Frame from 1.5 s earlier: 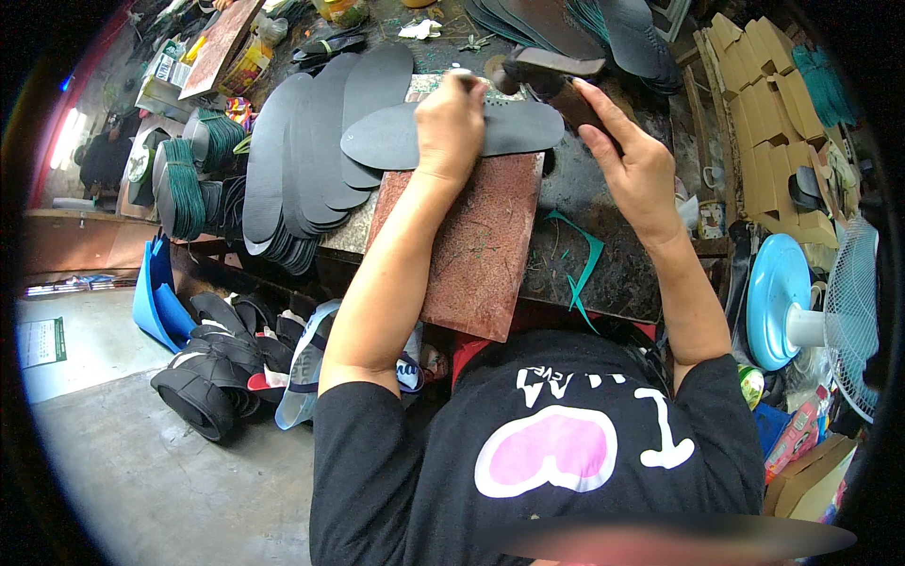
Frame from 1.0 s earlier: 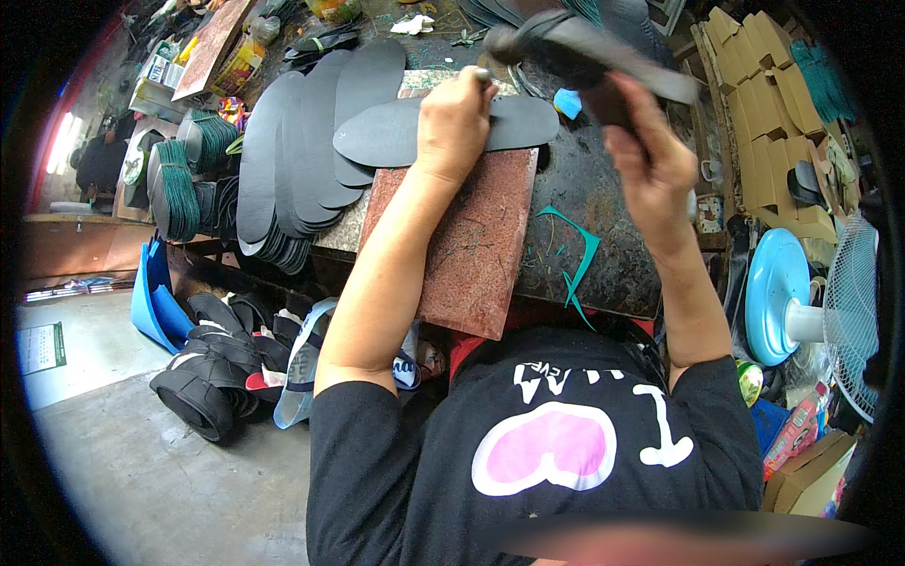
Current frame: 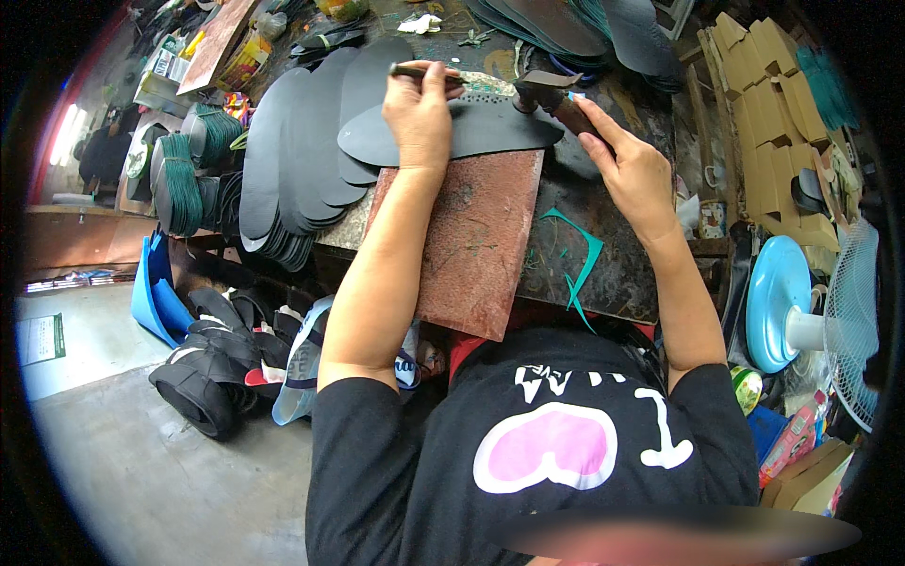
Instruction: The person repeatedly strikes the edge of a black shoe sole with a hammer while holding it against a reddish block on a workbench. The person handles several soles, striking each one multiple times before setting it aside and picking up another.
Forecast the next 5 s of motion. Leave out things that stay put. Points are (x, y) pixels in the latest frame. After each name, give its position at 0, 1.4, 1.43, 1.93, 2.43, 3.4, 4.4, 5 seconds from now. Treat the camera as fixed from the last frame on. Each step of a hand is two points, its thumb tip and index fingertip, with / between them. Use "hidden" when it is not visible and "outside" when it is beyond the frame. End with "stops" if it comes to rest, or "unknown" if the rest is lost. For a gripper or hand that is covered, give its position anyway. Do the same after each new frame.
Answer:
claw hammer with wooden handle: (559, 103) (570, 87) (578, 88) (590, 81) (565, 104) (595, 75) (607, 59) (624, 220)
metal hole punch: (421, 74) (491, 80) (469, 73) (495, 81) (431, 82) (445, 81) (445, 82) (421, 77)
left hand: (441, 64)/(441, 68) (490, 86)/(476, 82) (479, 81)/(466, 80) (503, 89)/(489, 84) (448, 72)/(445, 73) (467, 79)/(460, 78) (465, 80)/(457, 78) (434, 67)/(431, 70)
right hand: (582, 136)/(580, 97) (588, 123)/(585, 79) (594, 122)/(593, 79) (592, 127)/(594, 72) (589, 135)/(588, 97) (611, 122)/(614, 75) (621, 112)/(626, 60) (650, 233)/(643, 202)

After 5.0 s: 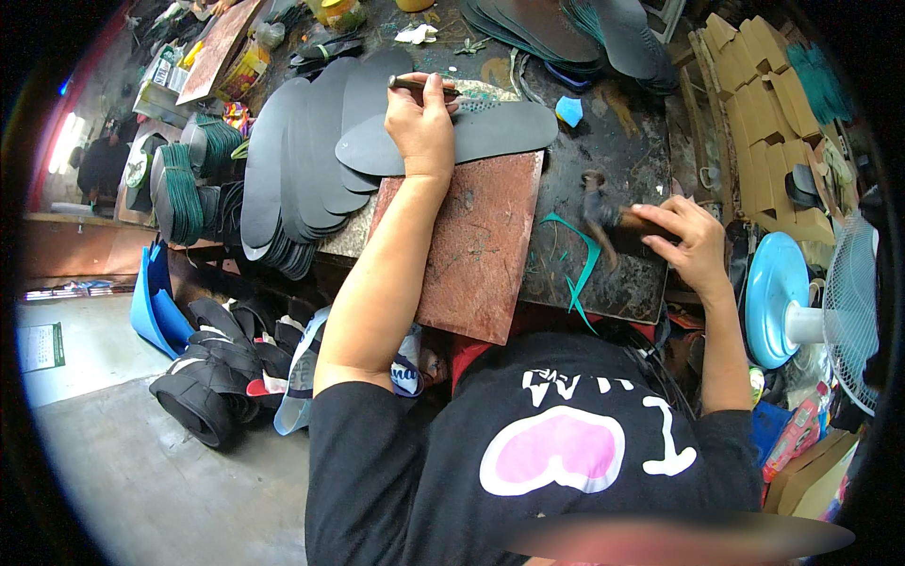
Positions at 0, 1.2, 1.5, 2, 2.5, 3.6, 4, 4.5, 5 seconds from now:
claw hammer with wooden handle: (622, 222) hidden hidden (609, 220) hidden (614, 224) (611, 222) (601, 113) (552, 100)
metal hole punch: (420, 86) (457, 83) (453, 83) (304, 105) (403, 84) (552, 68) (409, 92) (421, 93) (428, 89)
black shoe sole: (372, 103) (372, 103) (363, 105) (421, 67) (451, 132) stops
left hand: (433, 76)/(430, 79) (472, 81)/(464, 84) (468, 77)/(462, 82) (299, 87)/(309, 88) (418, 71)/(416, 74) (563, 81)/(554, 73) (424, 81)/(421, 81) (443, 88)/(438, 87) (446, 81)/(438, 85)
right hand: (648, 234)/(640, 204) (372, 156)/(371, 128) (354, 169)/(347, 151) (544, 96)/(513, 88) (518, 173)/(498, 137) (641, 246)/(633, 206) (645, 236)/(635, 204) (636, 150)/(626, 111) (580, 122)/(576, 86)

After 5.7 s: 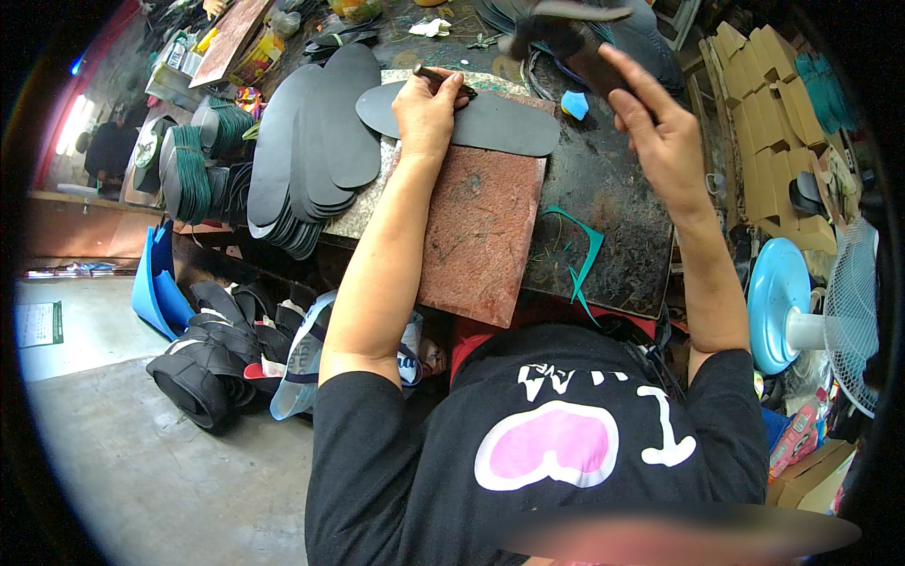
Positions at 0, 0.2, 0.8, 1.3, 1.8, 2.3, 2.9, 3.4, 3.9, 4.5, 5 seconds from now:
claw hammer with wooden handle: (584, 57) (584, 51) (574, 94) (573, 102) (595, 72) (640, 65) (633, 62) (580, 92) (563, 103) (570, 80) (611, 54)
metal hole punch: (441, 79) (473, 76) (450, 79) (440, 79) (501, 83) (474, 81) (480, 84) (486, 82) (436, 81) (455, 76) (470, 73)
left hand: (461, 74)/(457, 75) (486, 82)/(471, 80) (467, 74)/(464, 74) (460, 68)/(463, 73) (496, 84)/(490, 78) (494, 81)/(487, 78) (493, 79)/(491, 80) (498, 77)/(492, 77) (452, 75)/(449, 76) (468, 76)/(463, 79) (485, 83)/(474, 78)
right hand: (610, 102)/(605, 63) (599, 98)/(596, 48) (600, 124)/(596, 87) (599, 130)/(595, 96) (615, 120)/(613, 68) (647, 115)/(652, 60) (656, 110)/(657, 66) (599, 125)/(598, 86) (590, 137)/(588, 98) (585, 115)/(585, 73) (610, 111)/(622, 51)

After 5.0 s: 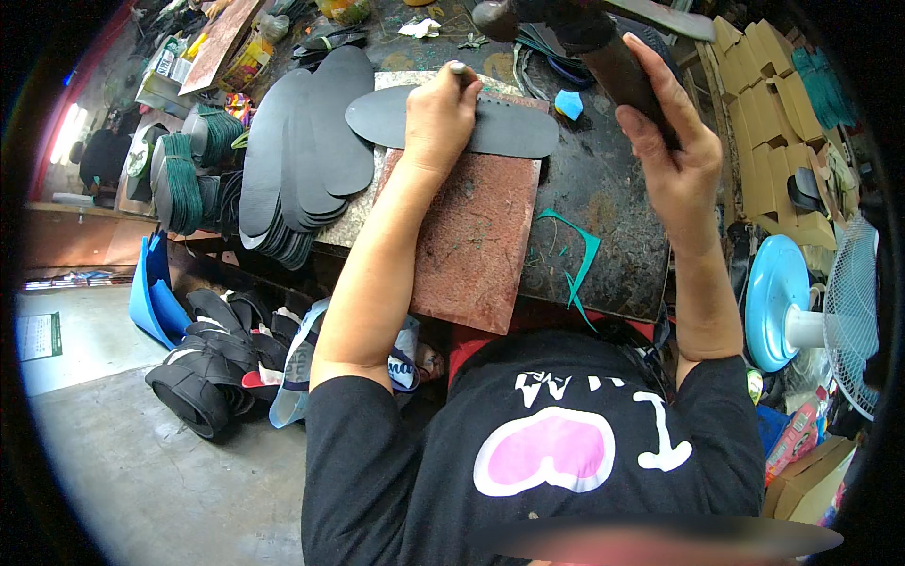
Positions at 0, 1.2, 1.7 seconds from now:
claw hammer with wooden handle: (608, 57) (615, 74) (605, 85)
right hand: (606, 114)/(619, 50) (627, 129)/(638, 76) (623, 127)/(632, 81)

